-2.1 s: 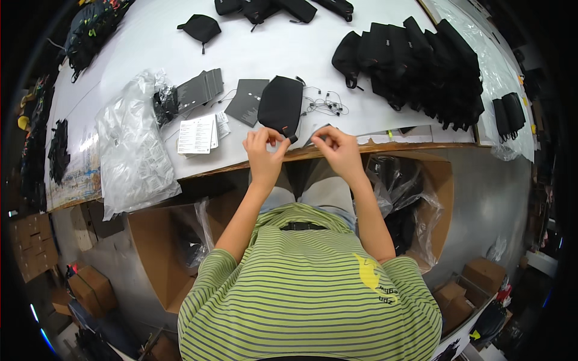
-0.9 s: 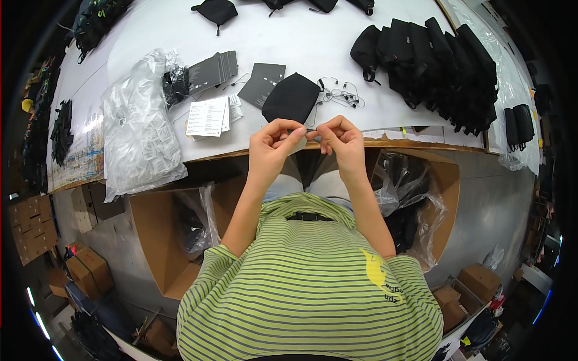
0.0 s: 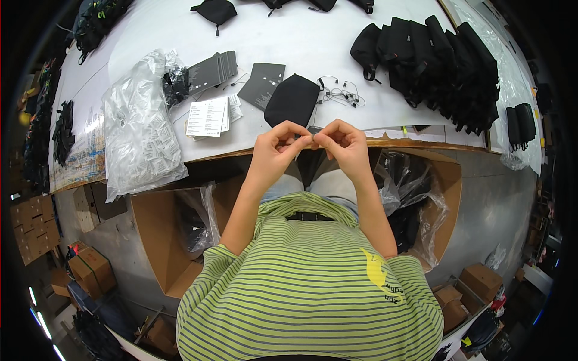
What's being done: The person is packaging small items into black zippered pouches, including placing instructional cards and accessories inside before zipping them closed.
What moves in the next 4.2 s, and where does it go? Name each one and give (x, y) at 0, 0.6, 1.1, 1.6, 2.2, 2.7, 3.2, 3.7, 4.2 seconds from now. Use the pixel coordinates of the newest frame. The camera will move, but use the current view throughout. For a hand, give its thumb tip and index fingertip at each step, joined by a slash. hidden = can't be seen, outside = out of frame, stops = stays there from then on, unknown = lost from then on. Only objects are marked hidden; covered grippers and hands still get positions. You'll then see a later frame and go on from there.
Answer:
black zippered pouch: (292, 101) (296, 108) (312, 128) (317, 146) (310, 144) (299, 133) (273, 135) (297, 191) (312, 209)
gray and white tag cards: (314, 133) (333, 158) hidden hidden (310, 173) (347, 179) (374, 141) (386, 126) (353, 145)
left hand: (307, 137)/(304, 136) (326, 162)/(321, 162) (293, 137)/(300, 130) (301, 154)/(305, 145) (293, 152)/(301, 141) (289, 150)/(288, 143) (267, 146)/(260, 141) (288, 196)/(279, 190) (300, 220)/(288, 212)
right hand: (318, 135)/(321, 138) (311, 118)/(306, 125) (329, 129)/(331, 122) (330, 142)/(332, 134) (323, 146)/(325, 140) (333, 156)/(334, 120) (368, 146)/(369, 146) (390, 130)/(388, 131) (357, 142)/(345, 149)

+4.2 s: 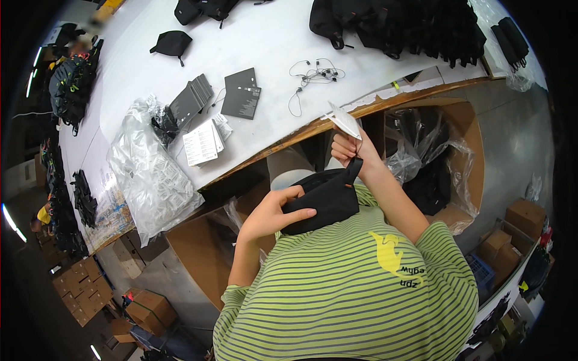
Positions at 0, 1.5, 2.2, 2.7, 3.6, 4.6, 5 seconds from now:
black zippered pouch: (322, 199) (313, 181) (307, 184) (320, 158) (280, 115) (300, 138) (271, 126)
handful of small white sachets: hidden (153, 154) (127, 125) (247, 82) (227, 91) stops
left hand: (313, 213)/(300, 209) (162, 152)/(154, 148) (128, 126)/(130, 128) (234, 80)/(232, 79) (260, 129)/(252, 105) (295, 136)/(298, 123) (258, 117)/(270, 112)
right hand: (347, 117)/(337, 129) (317, 192)/(326, 182) (309, 196)/(317, 184) (332, 178)/(340, 169) (310, 145)/(312, 134) (314, 108)/(321, 107) (303, 161)/(311, 154)

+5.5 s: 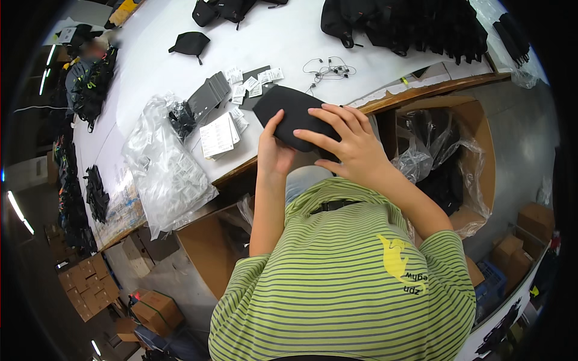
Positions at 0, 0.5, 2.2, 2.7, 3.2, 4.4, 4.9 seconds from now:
black zippered pouch: (296, 117) (318, 133) (345, 29) stops
bunch of black pouches: (226, 10) (226, 10) (267, 33) stops
gray and white tag cards: hidden hidden hidden (219, 139) (218, 139) (272, 138) (285, 124)
thin black tag string: (308, 97) (308, 97) (308, 97) (308, 97) (308, 99) (306, 89) (293, 102)
left hand: (278, 110)/(291, 106) (288, 141)/(269, 119) (254, 28)/(247, 29) (222, 134)/(194, 138) (220, 136)/(196, 137) (266, 129)/(257, 122) (296, 119)/(292, 118)
right hand: (326, 148)/(311, 128) (354, 130)/(350, 108) (261, 14)/(269, 6) (318, 91)/(321, 88) (309, 90)/(315, 87) (309, 95)/(314, 91) (300, 109)/(304, 111)

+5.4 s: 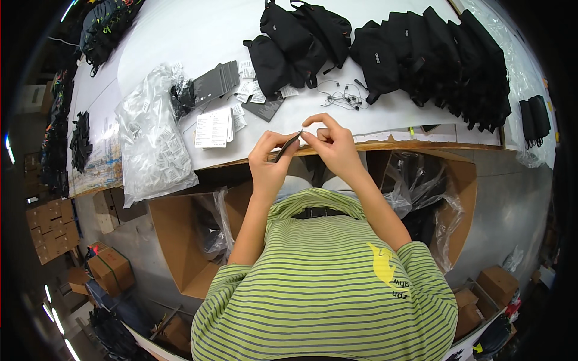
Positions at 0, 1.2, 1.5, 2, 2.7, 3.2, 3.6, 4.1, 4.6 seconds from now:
black zippered pouch: (305, 64) (305, 64) (305, 64) (305, 61) (321, 96) (322, 101) stops
gray and white tag cards: (286, 147) (337, 156) (356, 146) (342, 133) (335, 137) (329, 140) (325, 145) (339, 152) (330, 156)
thin black tag string: (302, 132) (333, 119) (349, 111) (348, 112) (321, 132) (308, 144) (329, 134) (335, 141) (332, 141)
left hand: (296, 143)/(293, 139) (325, 105)/(324, 107) (339, 98)/(339, 102) (314, 86)/(302, 88) (315, 131)/(316, 128) (296, 123)/(296, 125) (317, 129)/(319, 128) (329, 142)/(326, 144) (328, 144)/(324, 146)
right hand: (307, 136)/(309, 135) (339, 136)/(337, 137) (346, 131)/(344, 133) (343, 124)/(341, 125) (325, 140)/(324, 134) (335, 127)/(333, 123) (344, 127)/(341, 121) (337, 126)/(337, 122) (332, 131)/(331, 125)

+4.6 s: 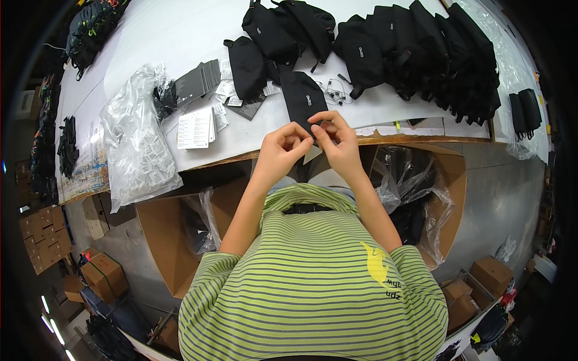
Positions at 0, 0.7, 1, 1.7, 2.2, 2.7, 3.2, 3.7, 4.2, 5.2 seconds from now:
black zippered pouch: (303, 98) (301, 95) (309, 112) (308, 136) (306, 148) (287, 130) (285, 159) (302, 195) (311, 201) (308, 197)
gray and white tag cards: (312, 153) (332, 167) (343, 171) (323, 172) (308, 173) (341, 174) (379, 161) (388, 161) (360, 135) hidden
left hand: (310, 141)/(306, 143) (321, 164)/(317, 161) (306, 140)/(309, 123) (300, 151)/(306, 139) (300, 158)/(304, 151) (277, 145)/(273, 135) (269, 169)/(263, 160) (284, 207)/(277, 197) (295, 212)/(291, 201) (292, 166)/(291, 156)
right hand: (314, 127)/(313, 122) (299, 116)/(309, 107) (327, 121)/(329, 118) (327, 137)/(330, 133) (320, 147)/(322, 135) (343, 166)/(337, 147) (370, 172)/(366, 156) (385, 165)/(386, 160) (365, 126)/(352, 130) (325, 208)/(338, 198)

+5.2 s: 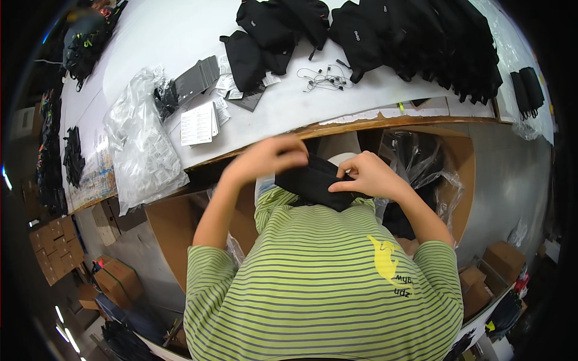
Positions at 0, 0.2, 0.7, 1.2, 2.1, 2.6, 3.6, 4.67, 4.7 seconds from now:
black zippered pouch: (314, 182) (313, 176) (320, 144) (296, 112) (270, 119) (287, 137) (294, 129) (269, 121) (269, 121)
small white sachet: hidden (222, 84) (215, 83) (300, 102) (283, 116) (278, 135) hidden hidden hidden
left hand: (296, 154)/(295, 144) (246, 94)/(236, 84) (220, 85)/(217, 86) (259, 93)/(241, 72) (243, 139)/(275, 96) (271, 153)/(265, 123) (291, 126)/(292, 108) (256, 101)/(268, 97) (255, 101)/(268, 97)
right hand: (332, 193)/(345, 183) (334, 189)/(345, 181) (344, 162)/(354, 153) (330, 138)/(342, 129) (318, 147)/(323, 135) (322, 156)/(324, 145) (330, 103)/(329, 104) (317, 166)/(312, 159) (317, 168)/(312, 161)

